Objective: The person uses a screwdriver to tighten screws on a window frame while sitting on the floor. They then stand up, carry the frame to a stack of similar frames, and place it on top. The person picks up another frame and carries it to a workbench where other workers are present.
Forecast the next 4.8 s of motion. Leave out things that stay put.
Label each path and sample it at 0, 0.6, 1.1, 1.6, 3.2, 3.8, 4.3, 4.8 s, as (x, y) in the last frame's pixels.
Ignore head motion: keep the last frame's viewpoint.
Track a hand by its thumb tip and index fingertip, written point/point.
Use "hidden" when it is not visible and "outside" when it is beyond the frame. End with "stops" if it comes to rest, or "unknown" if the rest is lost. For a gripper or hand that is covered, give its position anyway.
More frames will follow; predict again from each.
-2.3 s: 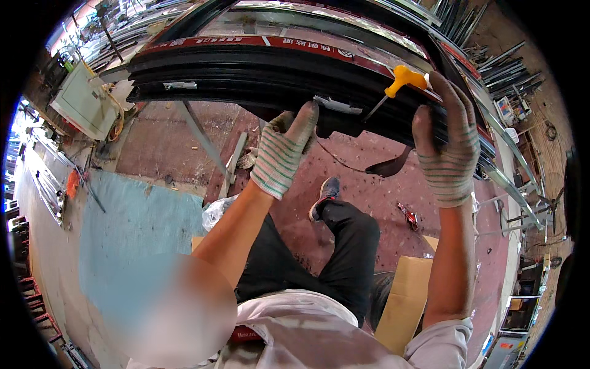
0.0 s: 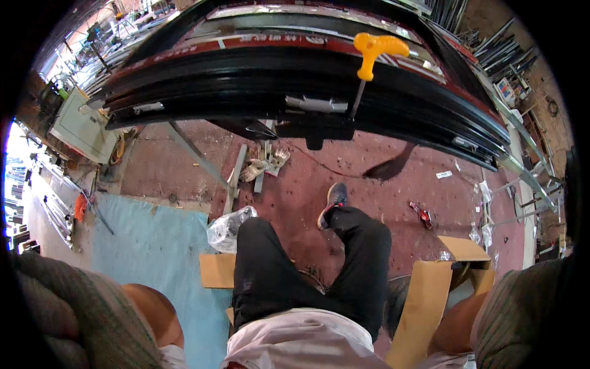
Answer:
left hand: (108, 268)/(95, 236) (112, 265)/(99, 233) (115, 266)/(104, 233) (126, 248)/(117, 209) (287, 98)/(303, 121) (288, 100)/(302, 122) stops

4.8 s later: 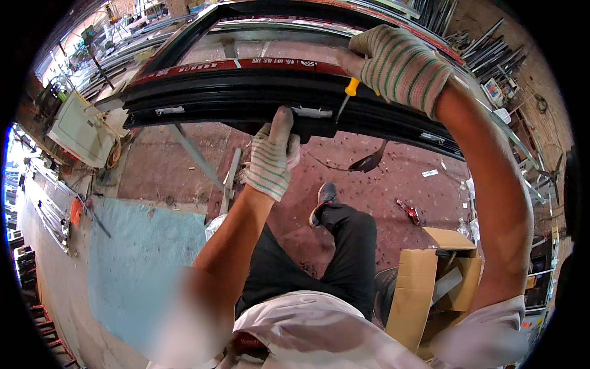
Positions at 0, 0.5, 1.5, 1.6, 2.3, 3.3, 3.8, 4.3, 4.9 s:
right hand: (331, 56)/(355, 67) (352, 60)/(352, 66) (343, 67)/(346, 59) (339, 59)/(341, 61) (339, 74)/(349, 68) (345, 73)/(359, 72) (377, 85)/(347, 64) (340, 55)/(332, 45) (366, 81)/(343, 56)

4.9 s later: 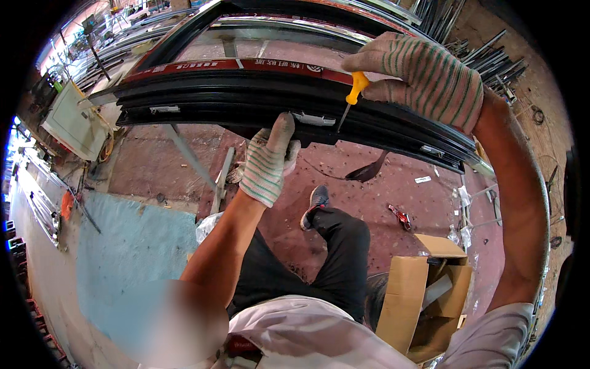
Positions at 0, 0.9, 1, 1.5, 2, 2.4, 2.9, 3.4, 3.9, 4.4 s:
right hand: (370, 91)/(349, 64) (376, 104)/(356, 82) (349, 86)/(360, 81) (372, 74)/(347, 48) (351, 80)/(344, 70) (384, 59)/(358, 35) (360, 85)/(342, 58) (360, 83)/(365, 73) (351, 64)/(366, 77) (385, 101)/(348, 79)

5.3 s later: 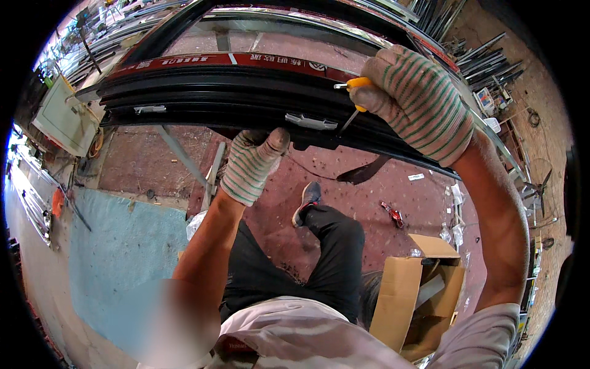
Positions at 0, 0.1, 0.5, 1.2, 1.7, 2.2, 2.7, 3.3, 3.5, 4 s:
left hand: (279, 124)/(283, 130) (282, 129)/(283, 131) (286, 139)/(286, 131) (289, 134)/(288, 136) (291, 142)/(288, 140) (290, 135)/(289, 131) (286, 136)/(281, 137) (284, 141)/(282, 137) (283, 138)/(279, 137) (283, 135)/(281, 131)
right hand: (354, 100)/(369, 81) (352, 97)/(370, 81) (344, 80)/(364, 85) (353, 70)/(380, 90) (362, 83)/(356, 68) (377, 83)/(344, 67) (378, 110)/(341, 79) (370, 117)/(364, 84) (361, 116)/(361, 85) (351, 104)/(362, 85)

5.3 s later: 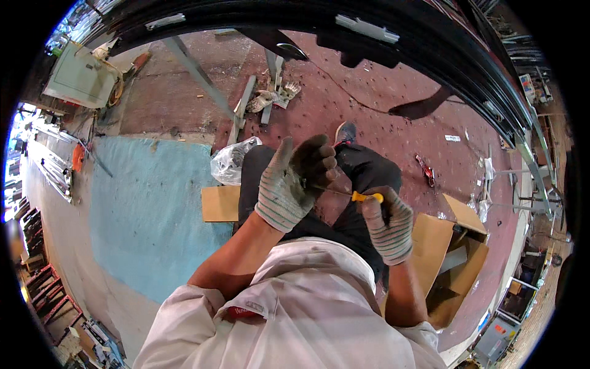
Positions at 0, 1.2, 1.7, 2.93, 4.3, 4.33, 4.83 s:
yellow T-handle screwdriver: (358, 196) (370, 196) (371, 199) (361, 204) (420, 84) (419, 82) (422, 70)
small metal screw: hidden hidden (329, 176) hidden (351, 49) (351, 50) (350, 54)
left hand: (284, 138)/(320, 139) (313, 164)/(336, 164) (317, 171)/(328, 167) (323, 168)/(322, 169) (340, 70)/(330, 50) (341, 70)/(330, 50) (347, 83)/(337, 55)
right hand: (366, 198)/(365, 197) (380, 198)/(373, 200) (381, 200)/(372, 204) (359, 212)/(372, 197) (432, 93)/(432, 87) (431, 91)/(432, 85) (438, 60)/(439, 78)

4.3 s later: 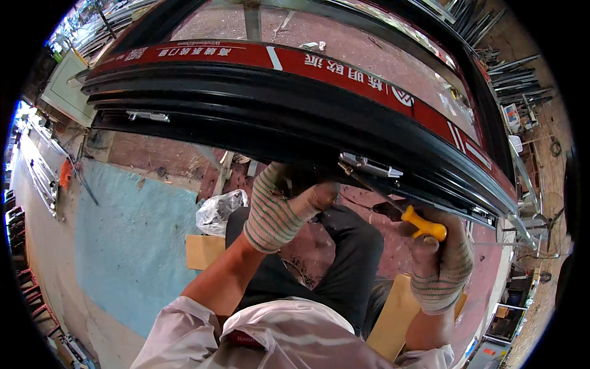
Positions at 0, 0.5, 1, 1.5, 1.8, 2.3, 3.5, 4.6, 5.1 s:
yellow T-handle screwdriver: (409, 215) (416, 205) (420, 205) (420, 205) (420, 209) (420, 201) (362, 117) (374, 112) (339, 126)
small metal screw: (348, 170) (346, 175) (346, 175) (348, 176) (345, 175) (344, 173) (318, 155) (338, 163) hidden
left hand: (335, 194)/(326, 158) (338, 199)/(331, 164) (339, 203)/(332, 170) (339, 200)/(332, 163) (339, 204)/(333, 167) (339, 201)/(332, 162) (347, 187)/(337, 147) (323, 205)/(321, 184) (353, 136)/(335, 107)
right hand: (418, 238)/(422, 209) (434, 216)/(431, 200) (430, 216)/(432, 201) (422, 215)/(435, 203) (428, 215)/(437, 207) (430, 201)/(436, 199) (370, 100)/(361, 49) (353, 39)/(359, 41) (299, 10)/(348, 79)

